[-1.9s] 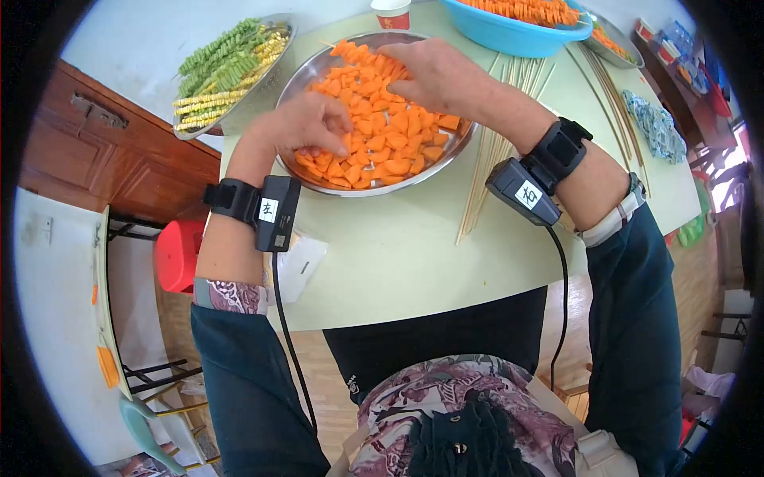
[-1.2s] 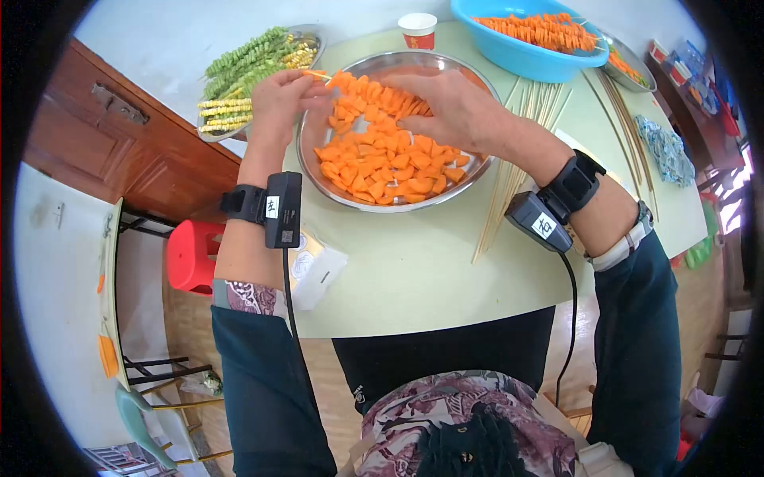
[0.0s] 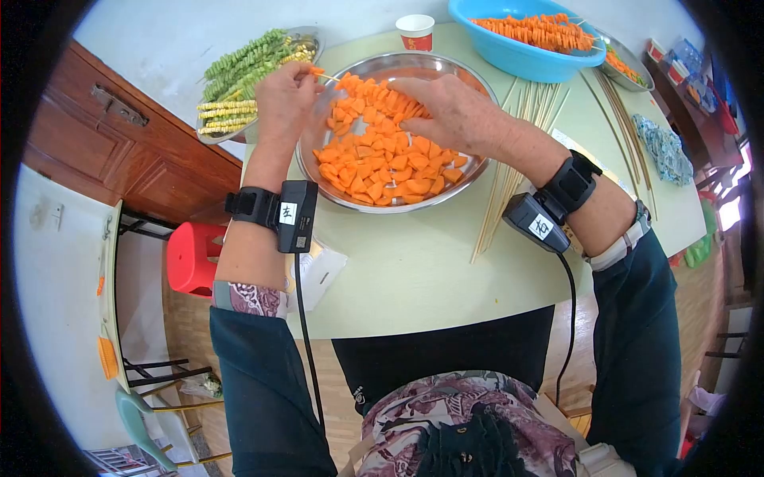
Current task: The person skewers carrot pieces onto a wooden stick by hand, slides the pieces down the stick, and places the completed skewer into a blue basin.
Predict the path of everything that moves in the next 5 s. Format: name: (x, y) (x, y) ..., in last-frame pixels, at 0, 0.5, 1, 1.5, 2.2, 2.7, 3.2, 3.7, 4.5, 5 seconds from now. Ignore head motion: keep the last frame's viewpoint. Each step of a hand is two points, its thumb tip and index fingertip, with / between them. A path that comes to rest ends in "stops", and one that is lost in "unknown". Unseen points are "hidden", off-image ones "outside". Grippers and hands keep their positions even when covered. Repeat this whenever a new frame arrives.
wooden skewer with carrot pieces: (387, 101) (388, 101) (391, 101) (389, 104) (403, 93) (399, 93) (382, 100) stops
carrot piece: (316, 70) (320, 69) (347, 79) (348, 82) (363, 68) (354, 70) hidden hidden hidden hidden
left hand: (308, 75)/(314, 70) (315, 74)/(317, 69) (336, 83)/(342, 77) (342, 85)/(348, 78) (359, 141)/(362, 130) (354, 123)/(349, 117) (309, 74)/(311, 70) (315, 77)/(314, 69) (310, 76)/(312, 68) (318, 77)/(319, 67)

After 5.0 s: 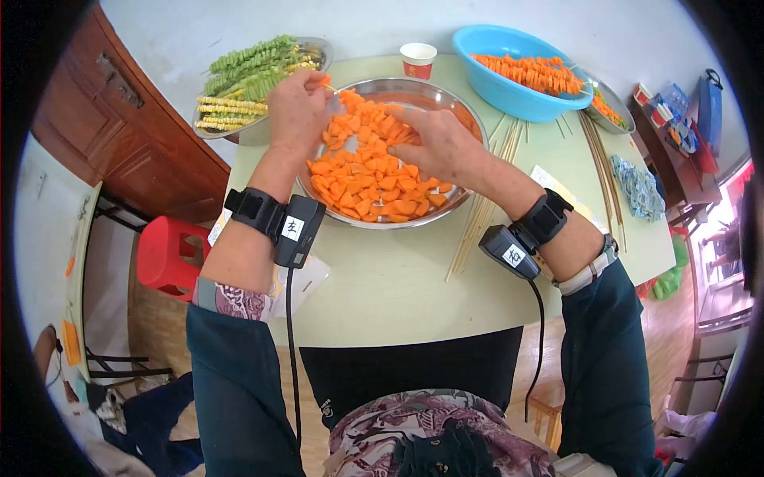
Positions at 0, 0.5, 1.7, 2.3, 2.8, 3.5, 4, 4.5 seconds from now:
wooden skewer with carrot pieces: (382, 119) (387, 117) (394, 112) (384, 123) (383, 122) (381, 120) (381, 119) (396, 112)
carrot piece: (325, 80) (351, 85) (357, 83) hidden hidden hidden hidden hidden
carrot piece: hidden hidden hidden (319, 87) (324, 87) (340, 77) (350, 92) hidden
left hand: (324, 89)/(326, 80) (337, 92)/(348, 78) (346, 129)/(350, 129) (319, 90)/(324, 84) (320, 91)/(330, 81) (347, 96)/(334, 81) (344, 104)/(348, 97) (344, 125)/(348, 96)
right hand: (397, 148)/(394, 110) (394, 145)/(398, 116) (402, 137)/(404, 106) (400, 150)/(398, 115) (405, 150)/(396, 118) (402, 146)/(393, 114) (403, 145)/(391, 111) (423, 135)/(406, 98)

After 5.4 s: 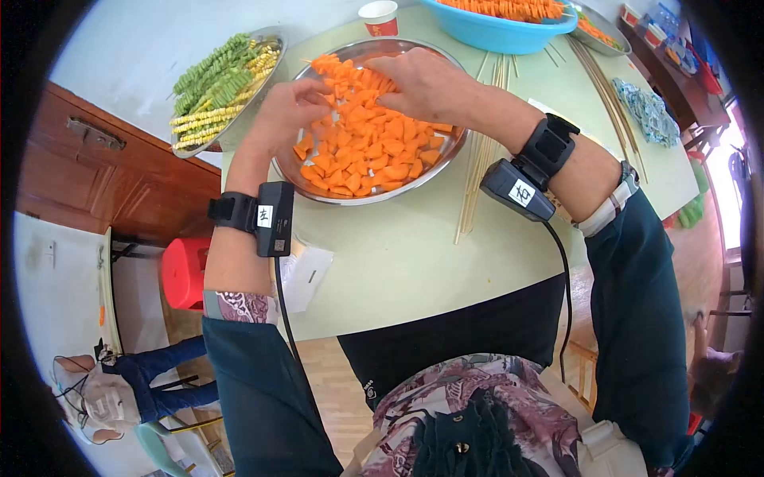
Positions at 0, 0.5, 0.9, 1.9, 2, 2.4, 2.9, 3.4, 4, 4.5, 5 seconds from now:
carrot piece: hidden hidden hidden (282, 73) (282, 73) (282, 73) (284, 73) (288, 70) (307, 68) stops
left hand: (326, 114)/(329, 96) (310, 100)/(313, 82) (304, 92)/(305, 80) (275, 77)/(272, 70) (277, 78)/(274, 71) (274, 77)/(273, 73) (280, 79)/(277, 73) (284, 76)/(281, 68) (298, 76)/(297, 63) (344, 143)/(365, 116) (318, 120)/(323, 112)
right hand: (385, 95)/(365, 63) (381, 98)/(366, 65) (381, 102)/(364, 69) (379, 111)/(360, 77) (379, 111)/(361, 78) (379, 112)/(360, 77) (380, 111)/(362, 79) (378, 111)/(364, 79) (380, 101)/(363, 69) (384, 97)/(369, 65) (386, 98)/(370, 68)

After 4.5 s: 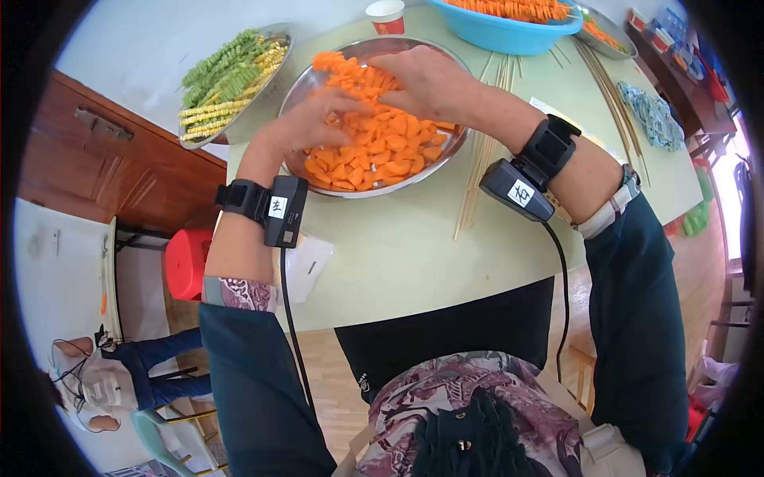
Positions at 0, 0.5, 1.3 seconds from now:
left hand: (347, 139)/(368, 114) (323, 116)/(328, 109) (306, 86)/(309, 88)

